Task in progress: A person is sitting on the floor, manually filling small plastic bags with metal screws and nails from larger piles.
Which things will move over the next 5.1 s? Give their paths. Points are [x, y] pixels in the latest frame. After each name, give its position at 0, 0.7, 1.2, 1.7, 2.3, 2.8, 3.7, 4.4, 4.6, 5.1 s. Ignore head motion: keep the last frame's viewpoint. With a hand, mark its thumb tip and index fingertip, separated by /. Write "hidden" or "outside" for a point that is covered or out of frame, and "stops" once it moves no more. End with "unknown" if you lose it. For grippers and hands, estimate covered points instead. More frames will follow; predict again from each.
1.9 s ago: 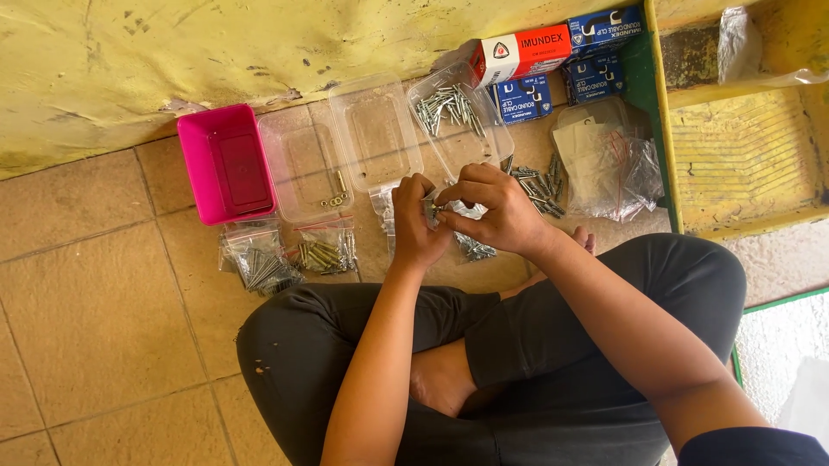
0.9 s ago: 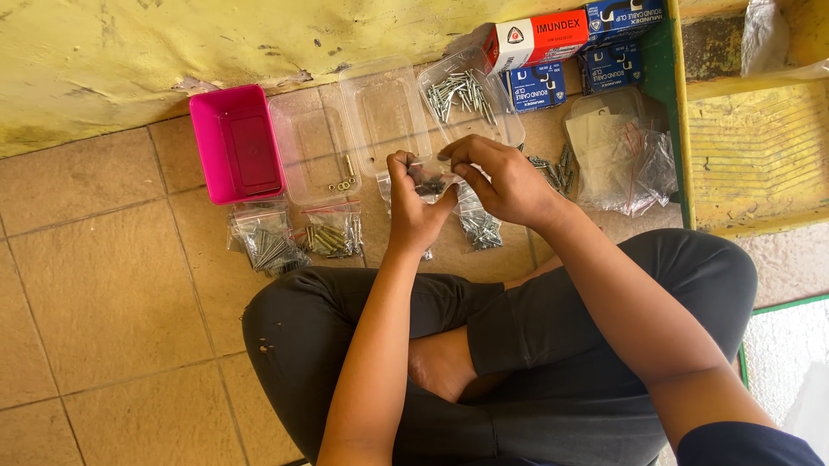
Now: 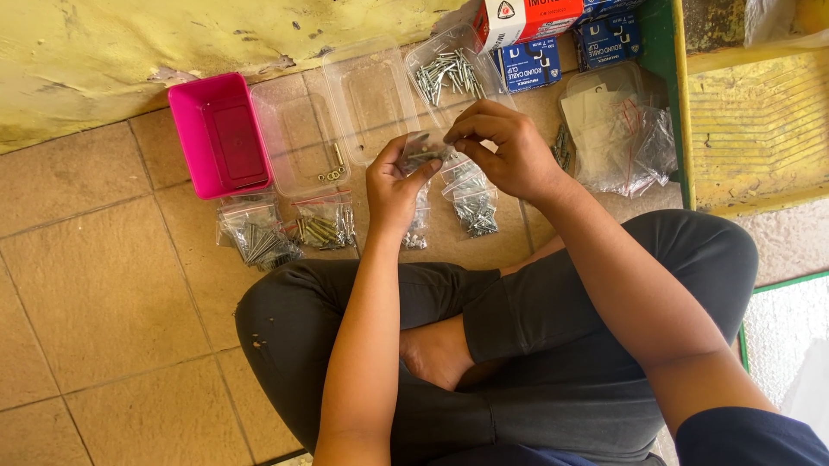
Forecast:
small zip bag of screws: [426, 154] [438, 153] [431, 153] [430, 156] [436, 155] [437, 159] [444, 153] [474, 186] [475, 193] [469, 192]
left hand: [446, 163]/[427, 134] [420, 148]/[418, 142] [410, 146]/[408, 143] [405, 146]/[405, 141] [418, 149]/[416, 143] [422, 150]/[421, 146] [446, 151]/[443, 149] [468, 207]/[467, 203] [464, 215]/[466, 210] [465, 208]/[466, 196]
right hand: [455, 141]/[451, 141] [459, 139]/[462, 142] [446, 141]/[459, 147] [444, 146]/[458, 148] [445, 150]/[465, 149] [443, 155]/[456, 143] [452, 155]/[452, 124] [496, 197]/[483, 185] [498, 216]/[490, 191] [495, 207]/[491, 189]

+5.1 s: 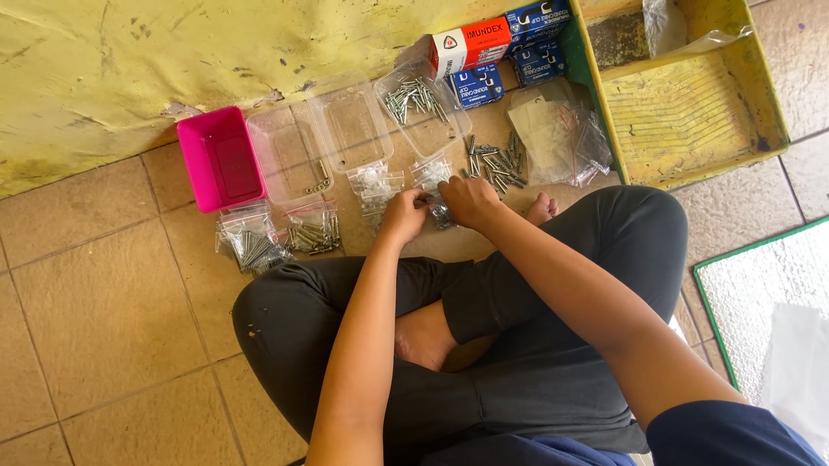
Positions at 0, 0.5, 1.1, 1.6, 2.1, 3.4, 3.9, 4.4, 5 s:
small zip bag of screws: [438, 206] [436, 188] [430, 186] [421, 183] [434, 195] stops
left hand: [431, 210]/[432, 201] [433, 201]/[428, 184] [428, 196]/[428, 179] [417, 192]/[415, 171] [414, 187]/[410, 174] [416, 185]/[414, 168] [419, 182]/[420, 167] stops
right hand: [457, 208]/[452, 193] [449, 213]/[450, 176] [449, 215]/[436, 185] [435, 207]/[434, 181] [476, 133]/[478, 131] [491, 127]/[492, 124] [555, 157]/[565, 144] [559, 156]/[566, 154] [537, 163]/[556, 161]

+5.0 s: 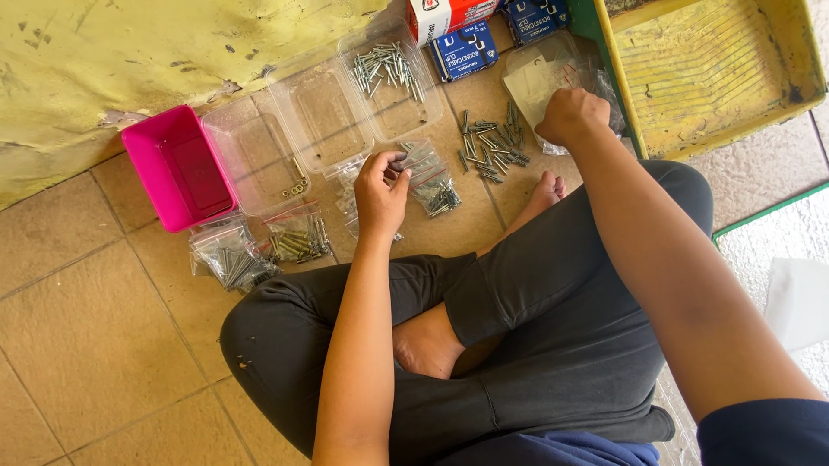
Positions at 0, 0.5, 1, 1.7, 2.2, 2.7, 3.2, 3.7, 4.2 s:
small clear zip bag with red strip: hidden hidden [408, 139] [410, 159] [395, 153] [395, 156] [387, 150] [401, 169] [389, 165]
left hand: [411, 173]/[407, 158] [412, 173]/[405, 161] [390, 147]/[403, 143] [396, 157]/[399, 154] [382, 145]/[369, 154] [394, 157]/[394, 162] [406, 152]/[384, 148] [421, 178]/[393, 146] [408, 160]/[374, 147]
right hand: [543, 123]/[564, 118] [552, 110]/[556, 112] [422, 147]/[430, 155] [421, 142]/[419, 138] [413, 143]/[416, 139] [405, 145]/[408, 146] [404, 151]/[401, 150] [412, 168]/[397, 153] [386, 84]/[411, 73]

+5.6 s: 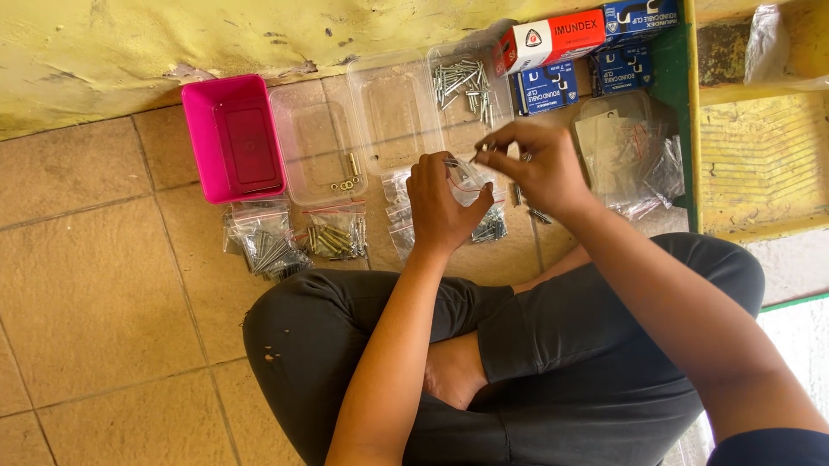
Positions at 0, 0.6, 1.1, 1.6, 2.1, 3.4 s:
small clear zip bag with red strip: [466, 183] [464, 188] [461, 187] [460, 185] [461, 184] [481, 191]
pinch of silver screws: [482, 151] [478, 188] hidden hidden hidden hidden
left hand: [491, 184]/[457, 160] [488, 188]/[455, 173] [481, 181]/[454, 162] [478, 179]/[449, 156] [480, 180]/[450, 161] [462, 182]/[465, 182]
right hand: [477, 157]/[483, 145] [472, 191]/[474, 181] [462, 93]/[459, 86] [458, 81]/[462, 85] [461, 83]/[460, 86] [505, 184]/[524, 177]

